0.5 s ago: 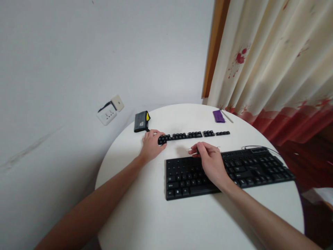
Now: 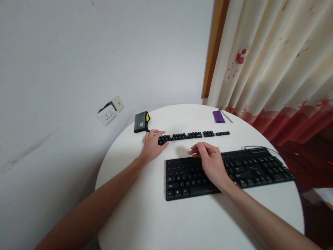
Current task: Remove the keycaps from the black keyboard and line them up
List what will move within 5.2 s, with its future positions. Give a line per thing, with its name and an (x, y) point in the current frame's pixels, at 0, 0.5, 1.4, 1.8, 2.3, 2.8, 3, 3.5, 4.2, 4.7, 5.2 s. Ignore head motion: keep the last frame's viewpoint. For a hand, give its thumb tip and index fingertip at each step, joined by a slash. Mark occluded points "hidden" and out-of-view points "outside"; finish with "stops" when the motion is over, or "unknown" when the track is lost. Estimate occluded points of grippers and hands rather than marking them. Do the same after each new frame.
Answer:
wire keycap puller: (199, 149) (201, 148) (208, 143) (203, 145) (202, 153) (201, 153) (203, 157) (202, 161) (201, 163) (201, 155) (200, 156)
left hand: (166, 142)/(165, 133) (163, 137)/(164, 132) (164, 140)/(167, 138) (168, 144)/(172, 146) (176, 155)/(178, 158) (178, 161)/(182, 161) (180, 164)/(184, 165) (187, 166)/(190, 167) (193, 176)/(190, 171) (190, 161)/(190, 158) (188, 159)/(190, 156)
right hand: (198, 142)/(192, 151) (199, 140)/(192, 150) (206, 134)/(196, 144) (200, 139)/(192, 148) (198, 145)/(198, 158) (197, 149)/(196, 155) (198, 153)/(198, 159) (197, 158)/(196, 166) (198, 163)/(197, 166) (198, 149)/(194, 155) (195, 149)/(188, 157)

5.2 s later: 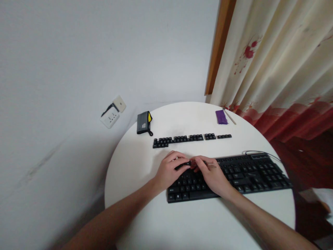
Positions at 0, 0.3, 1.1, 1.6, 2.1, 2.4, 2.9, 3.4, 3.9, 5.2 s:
wire keycap puller: (200, 164) (201, 163) (202, 159) (202, 160) (202, 160) (202, 160) (202, 160) (201, 160) (201, 160) (208, 160)
black keycap: (189, 164) (191, 165) (170, 145) stops
left hand: (189, 166)/(191, 162) (190, 167)/(192, 163) (172, 147)/(171, 146) (172, 149)/(171, 145) (169, 147)/(169, 135) (170, 147)/(168, 134) (170, 146)/(168, 133) (169, 147)/(167, 133) (159, 149)/(161, 132) (174, 152)/(179, 141)
right hand: (195, 158)/(189, 164) (197, 155)/(191, 162) (201, 152)/(194, 159) (201, 151)/(195, 158) (201, 151)/(194, 159) (200, 152)/(194, 159) (200, 153)/(194, 159) (200, 153)/(194, 159) (200, 153)/(194, 159) (204, 151)/(200, 160)

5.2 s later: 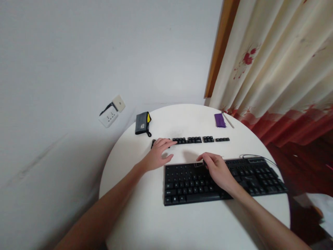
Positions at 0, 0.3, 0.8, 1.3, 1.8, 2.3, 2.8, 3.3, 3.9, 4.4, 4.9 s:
wire keycap puller: (206, 162) (207, 164) (205, 160) (189, 169) (190, 165) (198, 158) (201, 156) (202, 155) (200, 157) stops
black keyboard: (224, 181) (222, 181) (213, 181) (217, 181) stops
black keycap: hidden hidden hidden hidden hidden (187, 165) (193, 165) (194, 165) (193, 167) (193, 170) (186, 163)
left hand: (172, 154)/(177, 143) (189, 201)/(197, 165) (177, 204)/(188, 163) (185, 188)/(190, 174) (188, 182)/(188, 174) (186, 168)/(189, 160) (189, 168)/(195, 165) (188, 167)/(194, 167) (190, 168)/(193, 165) (191, 170)/(193, 169) (185, 164)/(186, 161)
right hand: (203, 154)/(198, 163) (201, 157)/(203, 167) (198, 161)/(197, 161) (188, 172)/(185, 175) (188, 164)/(188, 172) (194, 158)/(192, 163) (197, 156)/(196, 162) (199, 154)/(196, 160) (197, 156)/(195, 163) (196, 157)/(195, 166) (195, 158)/(193, 165)

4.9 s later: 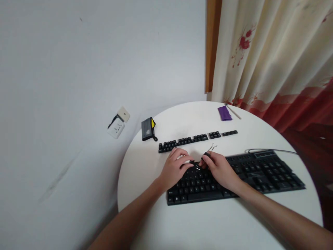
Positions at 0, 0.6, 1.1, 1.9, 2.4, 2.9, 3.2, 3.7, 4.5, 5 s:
wire keycap puller: (206, 156) (207, 156) (207, 156) (206, 157) (206, 156) (204, 162) (200, 165) (200, 162) (207, 153) (207, 154)
black keycap: (193, 162) (180, 150) (179, 149) stops
left hand: (192, 163)/(193, 160) (180, 152)/(181, 150) (180, 150)/(180, 147) (178, 148)/(173, 134) (177, 149)/(173, 135) (198, 173)/(199, 172) (201, 182)/(198, 175) (204, 180)/(199, 175) (201, 168)/(202, 165) (201, 168)/(204, 164)
right hand: (202, 156)/(201, 164) (204, 155)/(202, 163) (203, 155)/(202, 163) (202, 156)/(202, 164) (203, 156)/(202, 164) (201, 164)/(204, 170) (199, 171)/(199, 175) (199, 163)/(202, 170) (204, 154)/(204, 159) (205, 154)/(204, 161)

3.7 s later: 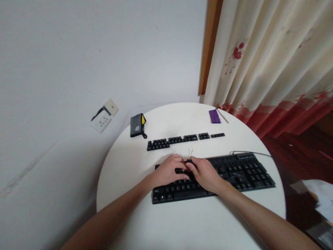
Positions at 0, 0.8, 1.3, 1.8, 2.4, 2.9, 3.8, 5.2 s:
wire keycap puller: (189, 162) (196, 153) (196, 154) (198, 152) (197, 152) (197, 153) (198, 153) (195, 166)
black keycap: hidden (190, 165) (191, 164) (176, 145) (172, 147) stops
left hand: (191, 180)/(186, 175) (189, 167)/(190, 165) (189, 168)/(192, 163) (177, 147)/(177, 144) (173, 149)/(174, 145) (172, 148)/(171, 137) (172, 149)/(172, 139) (191, 176)/(190, 174)
right hand: (188, 163)/(190, 169) (193, 154)/(192, 159) (193, 154)/(192, 161) (195, 152)/(193, 160) (195, 152)/(192, 160) (195, 152)/(193, 160) (196, 152)/(194, 159) (192, 170)/(196, 176)

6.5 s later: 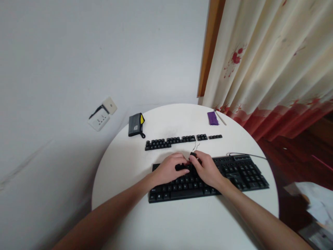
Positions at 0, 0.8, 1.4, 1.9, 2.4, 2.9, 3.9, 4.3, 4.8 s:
black keycap: (187, 167) (191, 166) (192, 166) (189, 163) (174, 146) (173, 146) (173, 145) hidden hidden
left hand: (189, 171)/(189, 168) (191, 168)/(192, 164) (191, 167)/(193, 165) (190, 164)/(191, 161) (175, 149)/(174, 147) (173, 148)/(174, 140) (172, 147)/(172, 136) (168, 149)/(170, 137) (166, 146)/(167, 135)

